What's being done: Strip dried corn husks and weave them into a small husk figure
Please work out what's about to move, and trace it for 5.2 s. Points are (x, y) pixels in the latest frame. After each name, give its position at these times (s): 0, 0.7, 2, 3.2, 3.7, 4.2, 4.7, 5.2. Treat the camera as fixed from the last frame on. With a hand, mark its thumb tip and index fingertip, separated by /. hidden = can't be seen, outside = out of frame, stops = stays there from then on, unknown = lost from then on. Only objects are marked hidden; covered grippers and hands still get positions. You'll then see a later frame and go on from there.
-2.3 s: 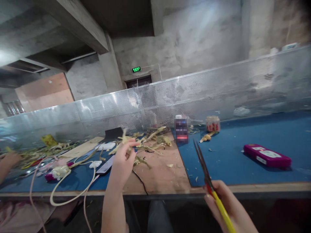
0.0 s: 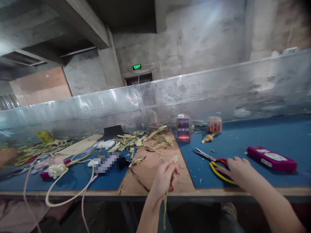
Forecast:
scissors with red and yellow handles: (215, 161) (223, 160) (198, 180) (215, 156) (214, 161) stops
long dried corn husk strip: (170, 180) (169, 181) (164, 198) (170, 182) (173, 180) (178, 180) (178, 182) (175, 180)
left hand: (173, 162)/(177, 173) (172, 163)/(175, 173) (176, 167)/(178, 180) (174, 166)/(179, 172) (177, 164)/(181, 171) (174, 164)/(180, 167) stops
right hand: (210, 161)/(217, 164) (227, 166)/(234, 166) (202, 189)/(208, 192) (218, 163)/(225, 163) (184, 160)/(180, 159) (178, 169)/(175, 169) (178, 166)/(175, 169) (180, 165)/(175, 167)

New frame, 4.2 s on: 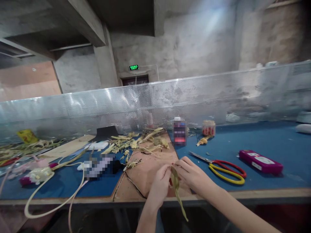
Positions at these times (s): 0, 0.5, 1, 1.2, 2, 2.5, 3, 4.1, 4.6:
long dried corn husk strip: (176, 184) (177, 186) (173, 184) (173, 182) (177, 189) (178, 189) (177, 189) (180, 189) (182, 189)
left hand: (173, 167)/(178, 171) (172, 167)/(178, 171) (173, 168)/(177, 170) (175, 169)/(177, 166) (175, 171)/(176, 171) stops
right hand: (176, 172)/(173, 172) (177, 170)/(174, 172) (179, 168)/(173, 170) (179, 169)/(174, 170) (181, 173)/(178, 175) stops

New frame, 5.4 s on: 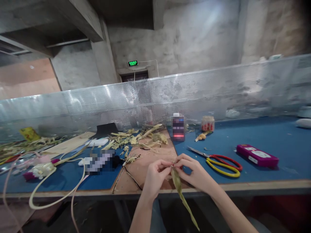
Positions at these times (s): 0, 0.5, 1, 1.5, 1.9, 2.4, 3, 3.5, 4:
right hand: (178, 168)/(177, 172) (177, 167)/(174, 167) (178, 165)/(172, 165) (178, 167)/(173, 167) (177, 165)/(174, 166) (178, 166)/(175, 170) (177, 165)/(174, 168) (177, 165)/(176, 168) (176, 166)/(173, 168)

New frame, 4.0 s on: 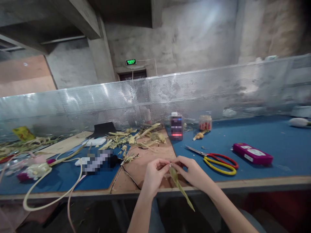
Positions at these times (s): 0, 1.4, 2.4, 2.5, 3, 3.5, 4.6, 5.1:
long dried corn husk strip: (175, 179) (177, 177) (177, 175) (176, 174) (176, 175) (175, 171) (169, 168) (173, 165)
left hand: (171, 165)/(170, 164) (172, 163)/(172, 163) (173, 164)/(171, 163) (173, 164)/(171, 163) (171, 164)/(169, 162) (174, 165)/(172, 158) (170, 166)/(171, 163) (171, 162)/(172, 167)
right hand: (174, 165)/(171, 166) (175, 163)/(173, 164) (175, 163)/(171, 164) (175, 163)/(172, 164) (174, 166)/(170, 162) (176, 165)/(172, 162) (175, 162)/(177, 170) (179, 166)/(175, 168)

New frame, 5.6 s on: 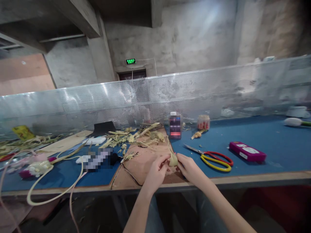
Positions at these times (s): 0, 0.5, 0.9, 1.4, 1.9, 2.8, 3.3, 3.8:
long dried corn husk strip: (173, 160) (172, 176) (173, 166) (166, 164) (168, 165) (171, 165) (174, 167) (174, 170)
left hand: (170, 163)/(174, 158) (174, 168)/(170, 162) (168, 160)/(170, 162) (166, 164)/(168, 159) (167, 162)/(168, 161) (169, 161)/(169, 161) stops
right hand: (176, 161)/(175, 166) (175, 160)/(171, 161) (175, 162)/(174, 167) (174, 160)/(170, 162) stops

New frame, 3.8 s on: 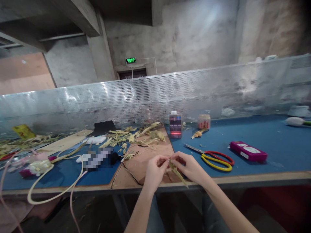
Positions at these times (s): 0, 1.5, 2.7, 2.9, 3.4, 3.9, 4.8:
long dried corn husk strip: (175, 170) (174, 168) (173, 168) (173, 168) (173, 168) (176, 170) (175, 184)
left hand: (170, 160)/(170, 161) (171, 160)/(172, 158) (170, 159)/(172, 159) (170, 160)/(170, 159) (171, 161)/(171, 160) (173, 167)/(172, 158) (170, 191)/(174, 177)
right hand: (173, 160)/(171, 162) (174, 160)/(172, 161) (173, 161)/(173, 161) (173, 161)/(172, 160) (174, 161)/(174, 162) (176, 166)/(176, 166) (174, 184)/(172, 186)

